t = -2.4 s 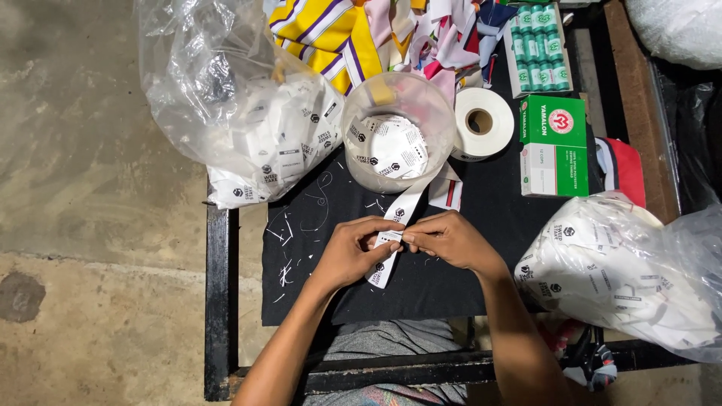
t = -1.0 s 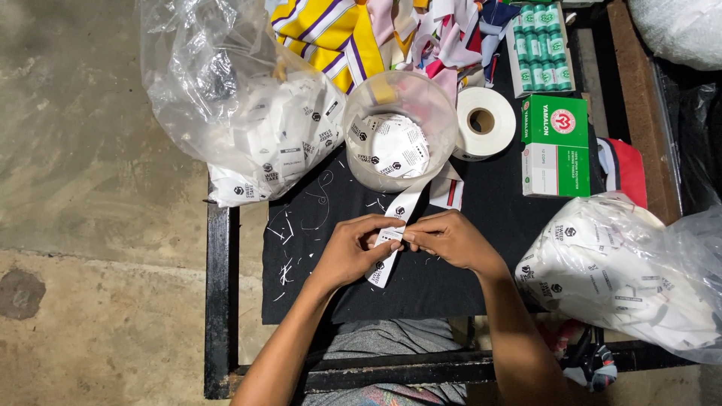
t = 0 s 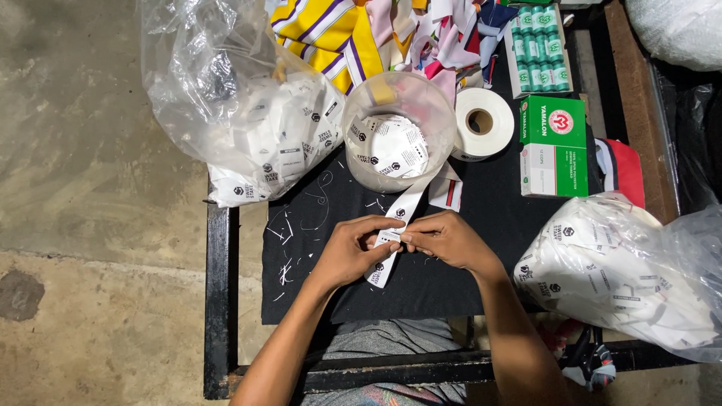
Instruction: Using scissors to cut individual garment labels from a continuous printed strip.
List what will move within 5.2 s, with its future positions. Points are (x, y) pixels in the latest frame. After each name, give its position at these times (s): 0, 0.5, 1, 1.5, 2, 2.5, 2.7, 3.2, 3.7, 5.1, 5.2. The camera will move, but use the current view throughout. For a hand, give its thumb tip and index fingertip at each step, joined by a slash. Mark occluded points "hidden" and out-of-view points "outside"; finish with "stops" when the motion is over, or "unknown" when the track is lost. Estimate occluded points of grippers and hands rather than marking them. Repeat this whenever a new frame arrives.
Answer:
right hand: (407, 238)/(397, 241) (407, 240)/(398, 243) (408, 239)/(400, 243) (408, 240)/(402, 246) (403, 240)/(404, 251) stops

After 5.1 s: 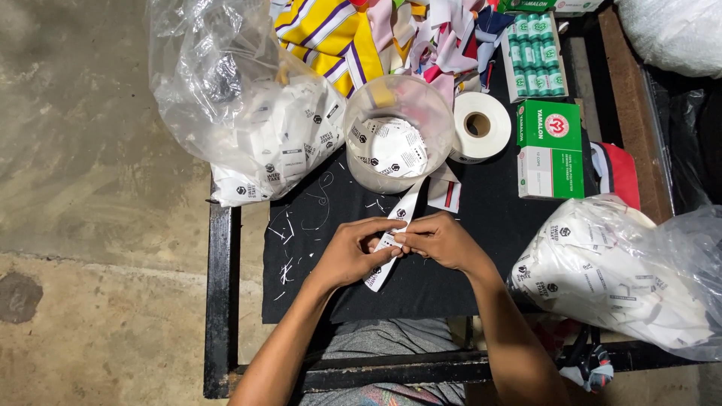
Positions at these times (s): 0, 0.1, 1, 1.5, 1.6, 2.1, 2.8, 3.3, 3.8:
small black thread scissors: hidden hidden (406, 234) (416, 226) (417, 226) (409, 229) (427, 219) (436, 216) (490, 182)
printed white label strip: (394, 230) (394, 230) (392, 200) stops
cut white garment label: hidden hidden (378, 229) (395, 232) (394, 231) (358, 181) hidden hidden hidden
left hand: (397, 251)/(405, 224) (396, 252)/(404, 225) (388, 228)/(386, 215) (390, 233)/(390, 204) (388, 229)/(387, 199) (362, 191)/(357, 172) (384, 147)/(391, 131) (395, 132)/(407, 118) (402, 235)/(384, 214)
right hand: (399, 240)/(403, 254) (398, 240)/(403, 253) (379, 241)/(387, 245) (393, 230)/(398, 236) (394, 229)/(398, 234) (386, 238)/(381, 236) (404, 226)/(398, 223) (412, 216)/(407, 218) (481, 177)/(465, 167)

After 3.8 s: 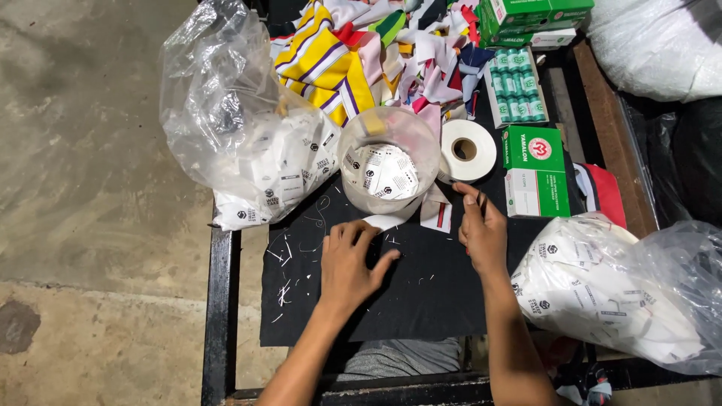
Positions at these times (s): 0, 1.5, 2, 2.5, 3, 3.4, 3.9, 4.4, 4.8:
small black thread scissors: (478, 201) (490, 202) (434, 243) (427, 239) (440, 227) (446, 222) (436, 231) (428, 239) (433, 243)
printed white label strip: (386, 221) (411, 235) (399, 236) (405, 241) (405, 256) (410, 259) (401, 249) stops
left hand: (396, 252)/(378, 232) (389, 287)/(378, 290) (379, 274)/(371, 279) (385, 254)/(371, 258) (394, 278)/(385, 268) (397, 301)/(395, 287) (388, 279)/(389, 265) (397, 267)/(385, 247) (407, 275)/(399, 255)
right hand: (469, 196)/(455, 187) (475, 198)/(472, 178) (408, 253)/(394, 238) (404, 247)/(392, 237) (411, 227)/(404, 216) (418, 220)/(418, 207) (407, 235)/(400, 223) (403, 247)/(396, 235) (409, 248)/(397, 231)

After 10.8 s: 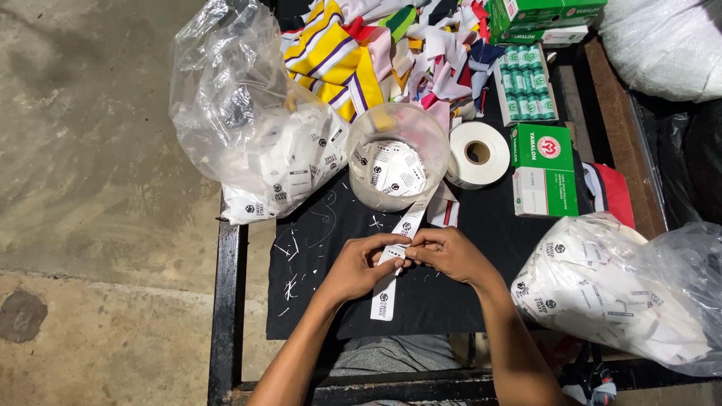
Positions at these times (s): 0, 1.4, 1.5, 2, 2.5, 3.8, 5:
printed white label strip: (394, 251) (393, 251) (393, 251) (393, 251) (392, 251) (394, 251) (397, 213)
left hand: (398, 264)/(407, 241) (397, 265)/(404, 241) (398, 265)/(405, 242) (399, 266)/(406, 242) (401, 265)/(409, 240) (402, 266)/(410, 241) (384, 239)/(375, 207)
right hand: (406, 252)/(404, 253) (406, 253)/(405, 254) (405, 252)/(406, 255) (404, 252)/(405, 254) (403, 251)/(404, 255) (402, 253)/(406, 255) (385, 261)/(394, 236)

